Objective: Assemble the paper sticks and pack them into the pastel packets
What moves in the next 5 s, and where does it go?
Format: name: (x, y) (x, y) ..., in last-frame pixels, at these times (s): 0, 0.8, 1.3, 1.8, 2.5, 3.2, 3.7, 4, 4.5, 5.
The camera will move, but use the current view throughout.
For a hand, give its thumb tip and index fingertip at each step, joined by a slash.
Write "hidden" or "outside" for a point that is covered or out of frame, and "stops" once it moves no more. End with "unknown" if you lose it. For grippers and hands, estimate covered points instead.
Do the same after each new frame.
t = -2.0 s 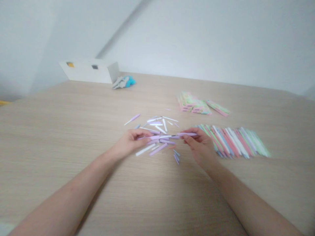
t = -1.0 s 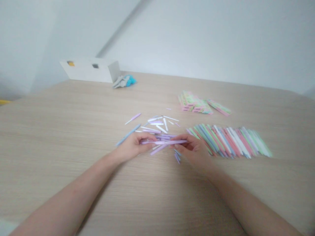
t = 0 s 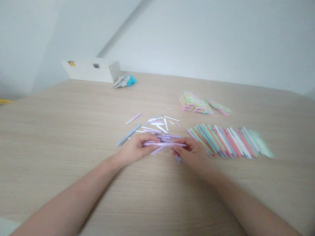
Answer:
left hand: (158, 146)/(160, 143) (157, 145)/(159, 143) (157, 145)/(159, 143) (156, 145)/(159, 143) (156, 145)/(158, 143) (156, 146)/(158, 143) (156, 139)/(159, 142) (155, 137)/(147, 149) (156, 141)/(150, 150) (156, 141)/(158, 145)
right hand: (173, 146)/(173, 145) (176, 146)/(176, 145) (176, 146)/(175, 142) (175, 146)/(174, 146) (175, 145)/(175, 142) (175, 144)/(175, 152) (178, 142)/(177, 152) (179, 142)/(178, 151) (179, 141)/(179, 153) (179, 141)/(176, 150)

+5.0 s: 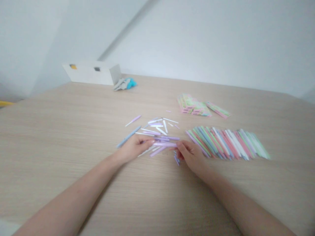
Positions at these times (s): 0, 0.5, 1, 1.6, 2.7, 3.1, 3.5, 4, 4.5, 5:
purple pen: (165, 145) (165, 145) (165, 145) (165, 147) (163, 145) (163, 146) (164, 147) (164, 148) (184, 133) (190, 139)
left hand: (155, 142)/(157, 147) (155, 143)/(157, 146) (154, 143)/(157, 143) (155, 144)/(158, 143) (154, 142)/(157, 142) (154, 143)/(157, 143) (154, 143)/(158, 143) (156, 146)/(159, 141) (148, 133)/(148, 128) (143, 130)/(143, 128)
right hand: (177, 143)/(175, 152) (174, 148)/(172, 145) (174, 148)/(172, 149) (174, 148)/(176, 159) (174, 150)/(169, 148) (174, 151)/(171, 153) (173, 151)/(171, 153) (173, 152)/(171, 152) (188, 141)/(191, 145) (195, 145)/(197, 148)

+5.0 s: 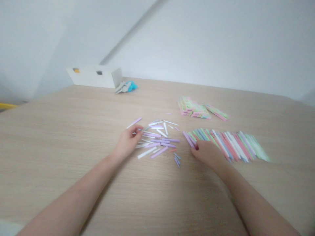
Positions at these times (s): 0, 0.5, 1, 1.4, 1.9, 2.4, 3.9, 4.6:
purple pen: (190, 141) (190, 141) (189, 140) (184, 138) stops
left hand: (144, 132)/(144, 130) (143, 133)/(144, 131) (147, 141)/(148, 142) (149, 145)/(150, 146) (153, 146)/(154, 148) (160, 157)/(159, 160) (154, 145)/(154, 148) (151, 136)/(152, 135)
right hand: (194, 147)/(197, 150) (194, 146)/(199, 148) (194, 144)/(198, 144) (186, 145)/(186, 147) (184, 147)/(183, 148) (182, 145)/(177, 137) (160, 134)/(160, 134) (162, 143)/(159, 142)

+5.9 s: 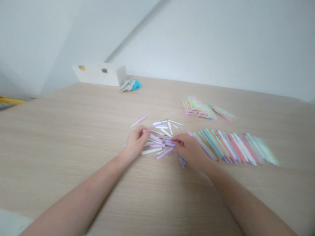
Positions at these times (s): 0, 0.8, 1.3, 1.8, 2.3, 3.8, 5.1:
purple pen barrel: (154, 137) (153, 141) (154, 144) (153, 146) (148, 151) (136, 142) (134, 140)
left hand: (150, 130)/(149, 135) (150, 133)/(150, 138) (150, 135)/(151, 140) (150, 134)/(150, 141) (152, 133)/(149, 143) (143, 126)/(142, 129) (141, 124)/(139, 127)
right hand: (177, 143)/(170, 141) (186, 129)/(184, 127) (182, 129)/(182, 129) (183, 129)/(181, 130) (197, 127)/(191, 123) (171, 141)/(168, 141) (175, 145)/(171, 147)

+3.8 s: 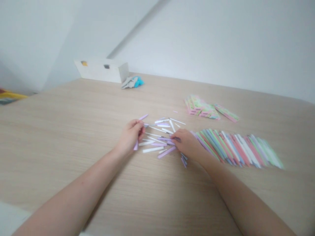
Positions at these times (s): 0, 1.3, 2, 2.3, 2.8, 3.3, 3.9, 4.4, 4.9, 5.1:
purple pen barrel: (137, 140) (135, 138) (127, 131) (127, 131) (126, 131) (122, 128) (127, 131) (127, 132) (131, 135) (138, 142)
white pen barrel: (153, 149) (153, 149) (151, 153) (155, 150) (161, 148) (164, 139) (167, 137) hidden hidden hidden
left hand: (145, 124)/(144, 127) (143, 122)/(141, 125) (132, 116)/(130, 118) (131, 117)/(131, 118) (130, 116)/(130, 118) (125, 113)/(125, 115) (131, 117)/(130, 119) (133, 118)/(132, 119) (138, 120)/(137, 122) (150, 127)/(148, 130)
right hand: (173, 140)/(170, 140) (177, 144)/(172, 146) (158, 157)/(151, 148) (160, 154)/(154, 146) (166, 152)/(160, 147) (169, 144)/(163, 138) (176, 137)/(170, 134) (179, 156)/(175, 158) (177, 156)/(177, 161) (172, 155)/(171, 157)

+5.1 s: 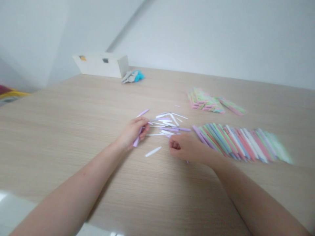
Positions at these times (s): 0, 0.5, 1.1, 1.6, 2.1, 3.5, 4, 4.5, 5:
purple pen barrel: (138, 136) (140, 139) (140, 147) (143, 149) (142, 152) (146, 146) (146, 148) (151, 147) (151, 149)
left hand: (150, 121)/(149, 125) (154, 124)/(152, 127) (158, 129)/(156, 133) (164, 133)/(162, 136) (165, 136)/(164, 139) (166, 140)/(168, 141) (167, 142)/(170, 142) (164, 145)/(170, 138) (162, 132)/(162, 141)
right hand: (174, 149)/(173, 152) (160, 150)/(153, 151) (164, 139)/(161, 134) (167, 144)/(166, 142) (172, 141)/(172, 144) (167, 145)/(166, 144) (167, 145)/(166, 145) (171, 144)/(171, 143) (172, 144)/(169, 135)

